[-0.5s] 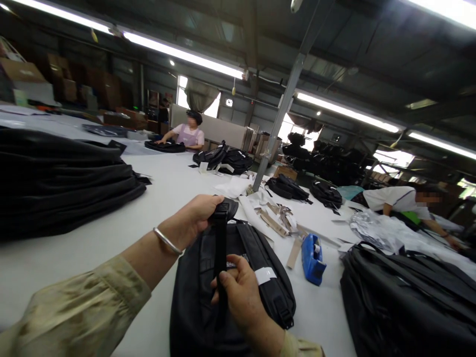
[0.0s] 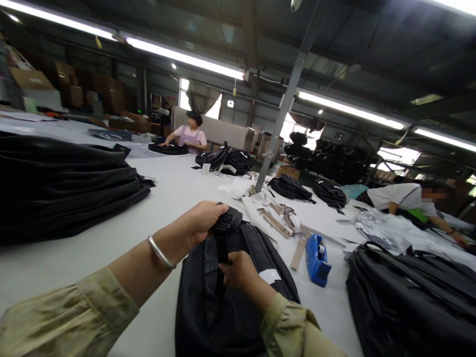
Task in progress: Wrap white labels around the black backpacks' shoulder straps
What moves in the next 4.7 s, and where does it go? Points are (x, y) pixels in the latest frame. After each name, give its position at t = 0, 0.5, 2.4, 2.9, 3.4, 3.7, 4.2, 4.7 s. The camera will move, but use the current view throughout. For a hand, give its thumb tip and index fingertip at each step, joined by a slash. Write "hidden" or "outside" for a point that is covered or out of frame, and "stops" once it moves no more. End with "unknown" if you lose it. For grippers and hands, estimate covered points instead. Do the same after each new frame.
black backpack: (234, 293) (238, 288) hidden hidden (234, 272) (236, 284) stops
white label strip with brown back: (298, 253) (298, 253) (300, 270) (297, 269) (295, 269) (285, 250) (193, 270) (190, 281)
right hand: (222, 268)/(222, 273) (218, 273)/(207, 267) (300, 274)/(300, 284) unknown

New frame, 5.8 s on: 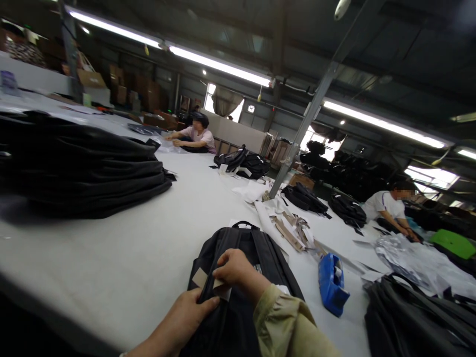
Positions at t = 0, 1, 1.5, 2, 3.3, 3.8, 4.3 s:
white label strip with brown back: (211, 284) (208, 289) (219, 300) (204, 292) hidden hidden (211, 291)
right hand: (215, 275)/(218, 265) (194, 279)/(184, 279) (194, 289)/(193, 288) (208, 303)/(203, 297) (352, 269)/(353, 271) (342, 304)/(339, 302) (328, 289)/(327, 300)

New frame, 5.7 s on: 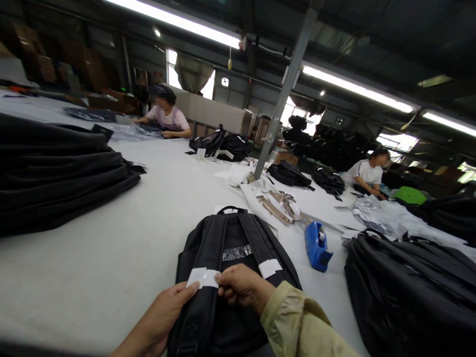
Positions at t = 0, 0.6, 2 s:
white label strip with brown back: (204, 278) (208, 271) (207, 295)
left hand: (204, 285)/(206, 289) (210, 276)/(215, 280) (212, 233)/(208, 232)
right hand: (211, 277)/(221, 287) (212, 267)/(220, 277) (275, 245)/(273, 238)

